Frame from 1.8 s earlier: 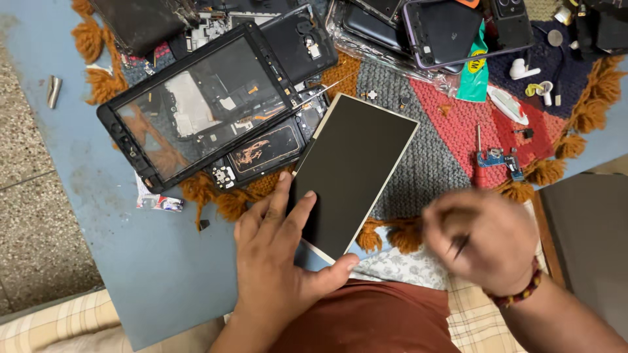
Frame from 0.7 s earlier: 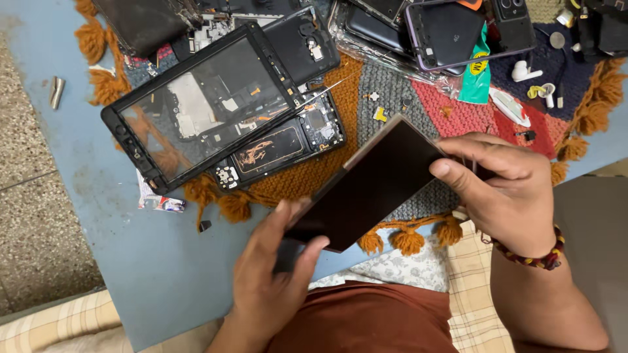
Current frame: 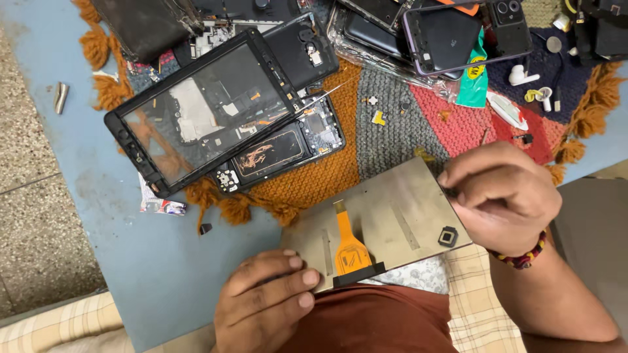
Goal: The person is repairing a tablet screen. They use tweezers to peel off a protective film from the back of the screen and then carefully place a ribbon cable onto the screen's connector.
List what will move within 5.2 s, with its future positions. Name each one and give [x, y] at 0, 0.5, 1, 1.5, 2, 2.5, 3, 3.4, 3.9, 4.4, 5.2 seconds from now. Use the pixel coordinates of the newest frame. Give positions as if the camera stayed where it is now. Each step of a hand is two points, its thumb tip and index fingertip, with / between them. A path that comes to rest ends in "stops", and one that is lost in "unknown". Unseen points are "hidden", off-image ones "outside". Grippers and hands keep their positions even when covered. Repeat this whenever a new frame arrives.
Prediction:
tablet LCD panel with orange ribbon cable: [375, 224] [372, 221] [360, 214] [360, 218] [352, 215] [346, 202] stops
long steel tweezers: hidden hidden hidden hidden hidden hidden [411, 297] [463, 338] [390, 318] [407, 292] [488, 221]
small black square component: [447, 236] [446, 235] [434, 214] [433, 187] [433, 162] [432, 138] stops
left hand: [320, 293]/[312, 294] [318, 283]/[310, 283] [322, 278]/[315, 277] [320, 274]/[315, 272] [319, 269]/[316, 273] [334, 263]/[344, 250] [353, 285]/[350, 283] [391, 350]/[390, 316] [365, 334]/[366, 318] [374, 308]/[367, 262] [340, 264]/[318, 206]
right hand: [436, 193]/[466, 195] [450, 222]/[498, 230] [447, 208]/[455, 189] [454, 225]/[449, 208] [446, 169]/[454, 139] [578, 282]/[516, 265] [484, 240]/[433, 265] [513, 303]/[450, 319] [412, 334]/[407, 320] [429, 308]/[419, 294] [439, 241]/[450, 226]

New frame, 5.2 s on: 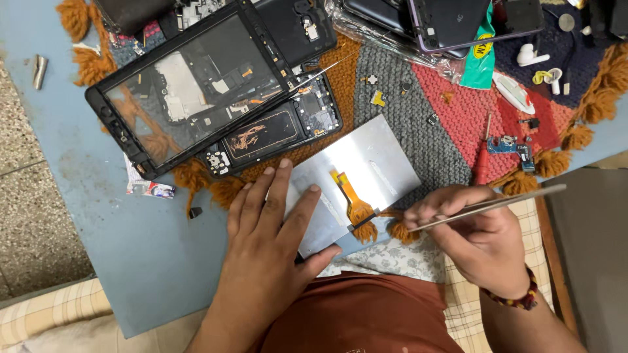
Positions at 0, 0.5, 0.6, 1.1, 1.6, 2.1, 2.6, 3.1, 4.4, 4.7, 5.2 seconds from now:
long steel tweezers: [487, 207] [474, 207] [473, 208] [478, 207] [469, 209] [444, 192] [468, 194] [520, 192] [496, 213] [490, 219] [481, 196]
left hand: [334, 251]/[311, 191] [331, 252]/[314, 190] [331, 251]/[314, 189] [331, 251]/[314, 189] [331, 251]/[313, 188] [331, 250]/[313, 188] [330, 252]/[313, 185] [316, 249]/[305, 189] stops
right hand: [435, 227]/[447, 211] [434, 215]/[438, 209] [434, 215]/[438, 209] [436, 215]/[440, 209] [434, 212]/[431, 210] [430, 200]/[423, 196] [430, 207]/[428, 204] [460, 198]/[474, 190] [443, 214]/[449, 213] [439, 216]/[445, 217] [442, 206]/[439, 204]

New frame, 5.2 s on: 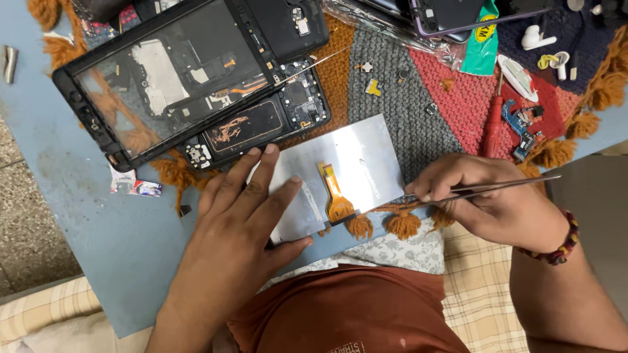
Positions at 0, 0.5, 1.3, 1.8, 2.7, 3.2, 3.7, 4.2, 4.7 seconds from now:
tablet LCD panel with orange ribbon cable: [330, 180] [330, 177] [307, 175] [307, 173] [305, 174] [301, 141] [283, 222] [263, 204] [306, 205]
long steel tweezers: [484, 188] [474, 235] [481, 239] [480, 237] [498, 229] [518, 172] [516, 157] [387, 207] [367, 53]
left hand: [307, 241]/[294, 181] [343, 231]/[317, 176] [396, 203]/[410, 158] [414, 189]/[412, 180] [408, 222]/[425, 186] [320, 222]/[314, 82] [296, 292]/[250, 196] [286, 280]/[245, 234] [317, 290]/[298, 243]
right hand: [443, 199]/[439, 197] [430, 218]/[437, 218] [436, 221]/[442, 218] [433, 217]/[438, 216] [446, 216]/[459, 214] [461, 176]/[476, 171] [439, 174]/[427, 176] [316, 310]/[290, 153] [302, 171]/[279, 95]

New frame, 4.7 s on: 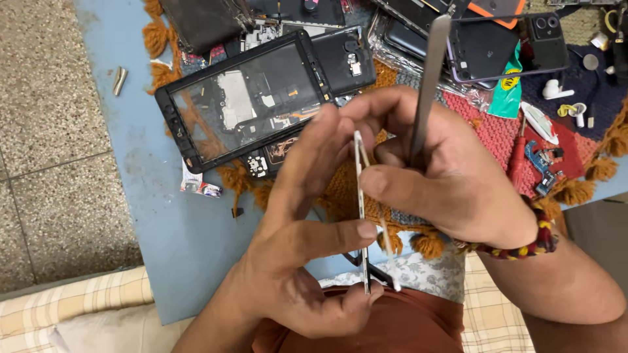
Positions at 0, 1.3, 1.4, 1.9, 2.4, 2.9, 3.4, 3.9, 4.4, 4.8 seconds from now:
tablet LCD panel with orange ribbon cable: [369, 208] [347, 177] [352, 181] [352, 191] [357, 157] [387, 179] [388, 189] [392, 193] [394, 184] [395, 183]
long steel tweezers: [429, 90] [540, 96] [542, 129] [416, 192] [454, 228] [490, 261] [469, 245] [473, 234] [508, 234] [506, 230]
left hand: [373, 282]/[371, 233] [292, 173]/[290, 158] [294, 177]/[292, 161] [318, 180]/[317, 168] [278, 161]/[269, 154] [333, 202]/[308, 178] [344, 215]/[328, 218] [353, 224]/[342, 232] [327, 218]/[314, 218] [326, 219]/[313, 218]
right hand: [363, 180]/[349, 117] [435, 173]/[443, 131] [431, 191]/[444, 144] [374, 154]/[383, 133] [427, 177]/[426, 153] [456, 202]/[467, 183] [452, 194]/[459, 179] [445, 213]/[464, 191] [448, 192]/[494, 203] [450, 175]/[500, 199]

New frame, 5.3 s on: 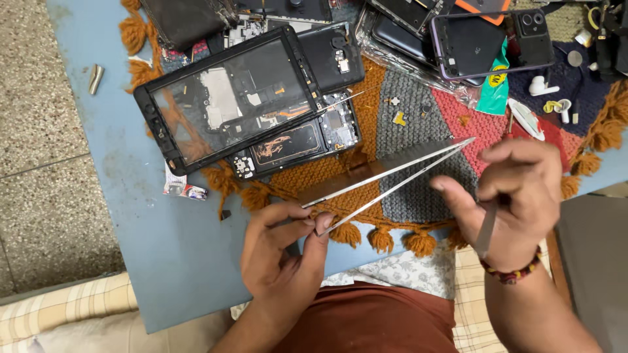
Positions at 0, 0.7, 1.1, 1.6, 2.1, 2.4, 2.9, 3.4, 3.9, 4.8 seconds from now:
tablet LCD panel with orange ribbon cable: [383, 178] [340, 150] [322, 149] [323, 155] [333, 161] [339, 162] [343, 166] [356, 176] [358, 186] [360, 186]
long steel tweezers: [488, 224] [452, 145] [456, 112] [434, 96] stops
left hand: [325, 221]/[308, 223] [301, 205]/[283, 203] [286, 197]/[271, 192] [286, 196]/[274, 187] [302, 214]/[289, 192] [310, 222]/[297, 202] [315, 221]/[305, 201] [315, 220]/[306, 210] [313, 232]/[313, 225] [316, 234]/[316, 228]
right hand: [435, 181]/[487, 186] [419, 156]/[428, 125] [454, 140]/[472, 119] [380, 205]/[381, 167] [392, 139]/[394, 77] [388, 125]/[379, 94] [401, 125]/[398, 106] [436, 149]/[450, 135] [440, 169]/[465, 151] [441, 168]/[467, 152]

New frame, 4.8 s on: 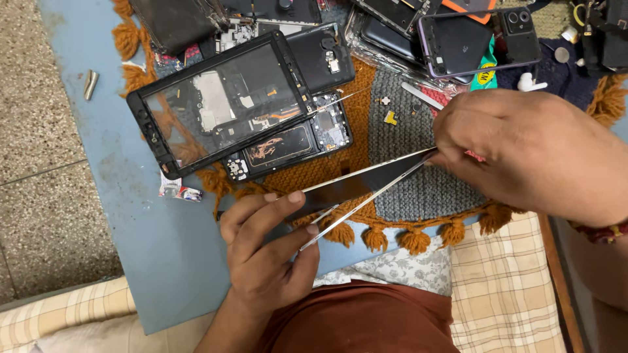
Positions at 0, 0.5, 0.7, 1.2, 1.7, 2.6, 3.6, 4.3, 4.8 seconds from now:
tablet LCD panel with orange ribbon cable: [353, 186] [354, 184] [351, 178] [339, 166] [337, 164] [339, 171] [363, 168] [355, 168] [359, 188]
left hand: [311, 235]/[311, 229] [308, 228]/[306, 222] [309, 225]/[304, 218] [303, 225]/[292, 198] [252, 235]/[271, 186] [273, 201]/[259, 190] [312, 206]/[298, 192] [324, 189]/[325, 176] [323, 227]/[320, 222]
right hand: [432, 167]/[456, 151] [429, 160]/[450, 150] [431, 151]/[442, 131] [440, 168]/[445, 153] [453, 205]/[461, 199] [404, 199]/[416, 146] [425, 173]/[432, 166] [396, 180]/[408, 165] [395, 223]/[396, 212]

